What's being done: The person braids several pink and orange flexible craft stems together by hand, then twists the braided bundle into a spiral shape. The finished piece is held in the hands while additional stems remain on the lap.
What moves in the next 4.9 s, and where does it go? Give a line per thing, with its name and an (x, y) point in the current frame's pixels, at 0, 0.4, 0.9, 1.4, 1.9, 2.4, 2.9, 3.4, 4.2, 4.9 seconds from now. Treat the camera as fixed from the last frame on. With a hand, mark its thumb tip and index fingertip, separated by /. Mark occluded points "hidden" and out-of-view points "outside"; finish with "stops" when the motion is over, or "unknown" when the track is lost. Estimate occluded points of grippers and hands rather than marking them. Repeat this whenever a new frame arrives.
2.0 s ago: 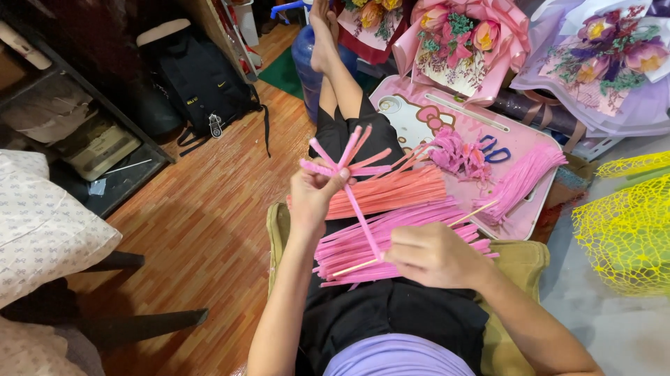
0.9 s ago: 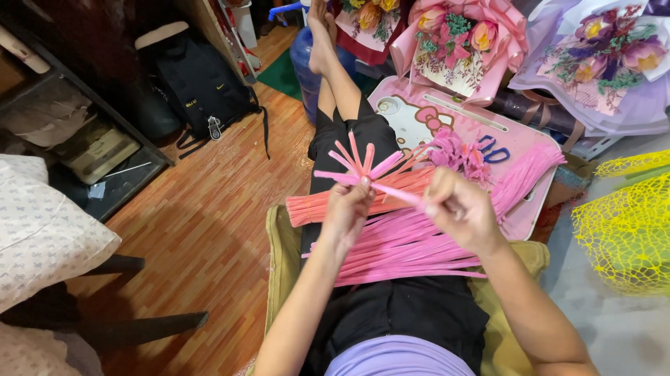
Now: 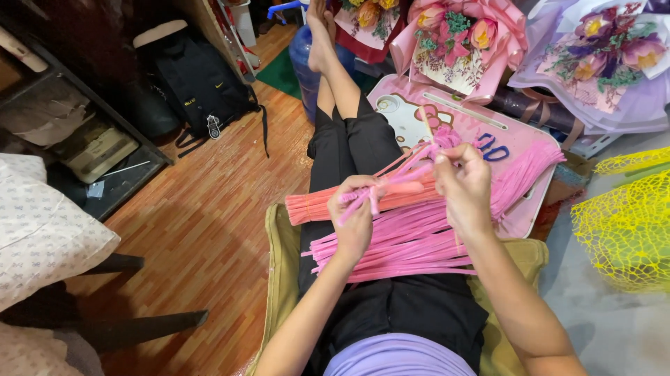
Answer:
pink and orange pipe-cleaner piece: (373, 191) (365, 183) (373, 191) (374, 182) (367, 181) (368, 177) (368, 178) (366, 186) (370, 187) (362, 176)
thin wooden skewer: (441, 178) (438, 185) (435, 194) (432, 203) (430, 198) (428, 194) (426, 189) (432, 199) (442, 215) (398, 215)
left hand: (383, 184)/(380, 189) (385, 180)/(379, 177) (380, 183)/(381, 186) (384, 182)/(375, 183) (376, 183)/(366, 182) (373, 178)/(369, 173) (373, 184)/(370, 176) (358, 183)/(366, 179) (361, 185)/(370, 182) (368, 173)/(357, 177)
right hand: (437, 160)/(441, 160) (416, 224)/(419, 223) (412, 197)/(413, 194) (422, 169)/(427, 165) (421, 196)/(425, 194) (406, 183)/(405, 179) (413, 194)/(418, 190) (397, 203)/(389, 201) (397, 203)/(394, 201) (394, 192)/(395, 190)

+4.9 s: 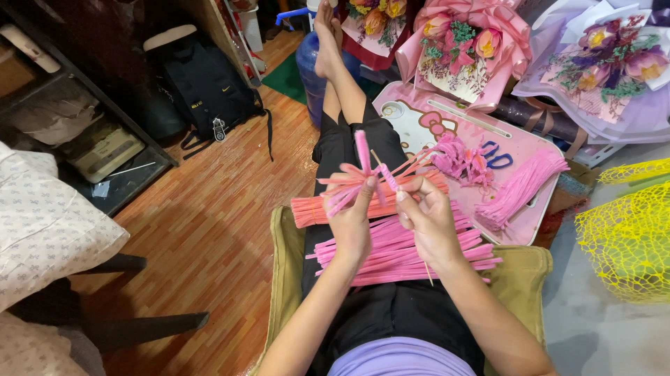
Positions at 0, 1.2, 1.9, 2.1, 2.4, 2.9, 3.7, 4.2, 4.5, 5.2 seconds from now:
pink and orange pipe-cleaner piece: (367, 179) (375, 203) (380, 191) (378, 196) (379, 200) (383, 179) (372, 175) (325, 154) (343, 161) (371, 173)
thin wooden skewer: (402, 217) (498, 193) hidden hidden hidden hidden hidden (405, 282) stops
left hand: (374, 175)/(363, 179) (381, 213)/(383, 198) (385, 200)/(382, 185) (387, 201)/(382, 183) (385, 208)/(381, 194) (382, 183)/(381, 184) (374, 174)/(370, 183) (324, 156)/(326, 160) (342, 162)/(342, 165) (376, 175)/(374, 176)
right hand: (398, 195)/(400, 192) (420, 218)/(424, 225) (417, 194)/(416, 196) (413, 205)/(413, 203) (410, 213)/(411, 205) (409, 200)/(403, 194) (413, 197)/(411, 208) (375, 288)/(379, 284) (378, 213)/(372, 204) (410, 197)/(414, 191)

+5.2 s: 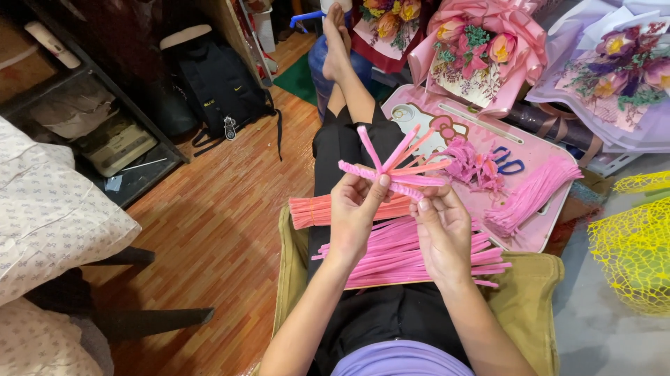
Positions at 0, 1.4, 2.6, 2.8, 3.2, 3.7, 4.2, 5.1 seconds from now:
pink and orange pipe-cleaner piece: (383, 174) (379, 173) (362, 165) (359, 164) (357, 168) (367, 168) (385, 184) (416, 222)
left hand: (388, 176)/(386, 177) (377, 173)/(380, 179) (362, 166)/(365, 174) (356, 164)/(360, 173) (355, 169)/(361, 174) (364, 168)/(370, 175) (385, 190)/(381, 191) (417, 230)/(412, 228)
right hand: (421, 199)/(425, 194) (456, 195)/(469, 193) (417, 223)/(426, 223) (421, 216)/(427, 220) (428, 218)/(424, 230) (458, 191)/(467, 198) (478, 184)/(472, 185) (452, 206)/(457, 203)

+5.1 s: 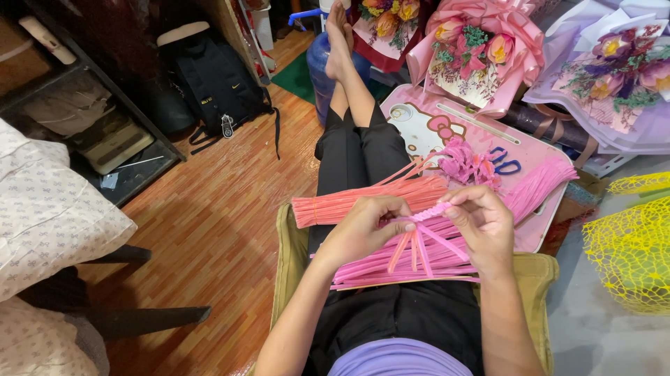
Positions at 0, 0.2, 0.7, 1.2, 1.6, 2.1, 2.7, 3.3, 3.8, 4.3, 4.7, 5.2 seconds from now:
pink and orange pipe-cleaner piece: (414, 221) (405, 212) (388, 188) (402, 193) (396, 190) (360, 169) (402, 192) (432, 204) (444, 220) (444, 221) (441, 219) (439, 217)
left hand: (415, 230)/(410, 228) (405, 213)/(400, 214) (381, 183)/(382, 189) (396, 184)/(395, 199) (390, 182)/(387, 195) (356, 174)/(355, 171) (398, 195)/(401, 186) (438, 205)/(429, 208) (441, 224)/(429, 229) (439, 230)/(426, 232) (447, 230)/(436, 224) (440, 232)/(430, 226)
right hand: (450, 206)/(455, 203) (448, 206)/(449, 215) (481, 202)/(481, 209) (519, 196)/(508, 198) (517, 193)/(499, 203) (481, 185)/(477, 165) (391, 199)/(397, 172) (426, 199)/(416, 171) (431, 208)/(413, 183) (446, 221)/(427, 198) (441, 204)/(416, 183) (449, 196)/(415, 204)

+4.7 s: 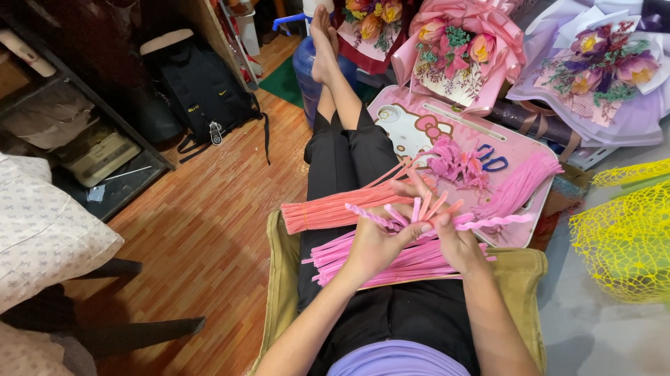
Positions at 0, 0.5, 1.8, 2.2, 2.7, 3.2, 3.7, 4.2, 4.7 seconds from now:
pink and orange pipe-cleaner piece: (427, 218) (426, 216) (432, 241) (434, 225) (443, 223) (441, 228) (451, 229) (452, 233) (446, 237)
left hand: (433, 229)/(423, 224) (427, 231)/(417, 226) (427, 266)/(425, 258) (425, 244)/(421, 227) (426, 234)/(430, 237) (424, 235)/(412, 257) (435, 230)/(432, 213) (431, 225)/(437, 225) (426, 231)/(423, 243)
right hand: (426, 204)/(402, 184) (433, 196)/(401, 205) (407, 234)/(376, 203) (426, 203)/(393, 182) (393, 208)/(381, 188) (400, 209)/(376, 195) (460, 205)/(418, 177) (455, 213)/(425, 167) (467, 218)/(412, 179)

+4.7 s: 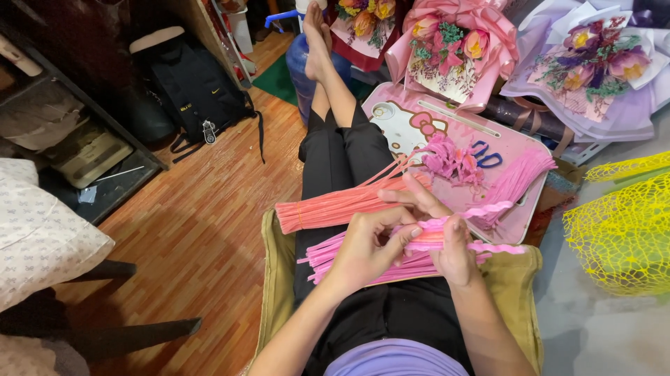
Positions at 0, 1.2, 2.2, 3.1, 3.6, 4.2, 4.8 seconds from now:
pink and orange pipe-cleaner piece: (440, 235) (447, 221) (452, 225) (444, 215) (440, 214) (444, 217) (435, 224)
left hand: (420, 229)/(417, 241) (421, 225)/(419, 227) (433, 235)/(426, 239) (421, 222)/(413, 224) (422, 230)/(412, 237) (421, 223)/(423, 235) (422, 222)/(431, 224)
right hand: (460, 215)/(406, 177) (473, 191)/(421, 165) (477, 197)/(425, 168) (438, 210)/(397, 175) (420, 202)/(410, 172) (423, 215)/(397, 190) (432, 208)/(393, 180)

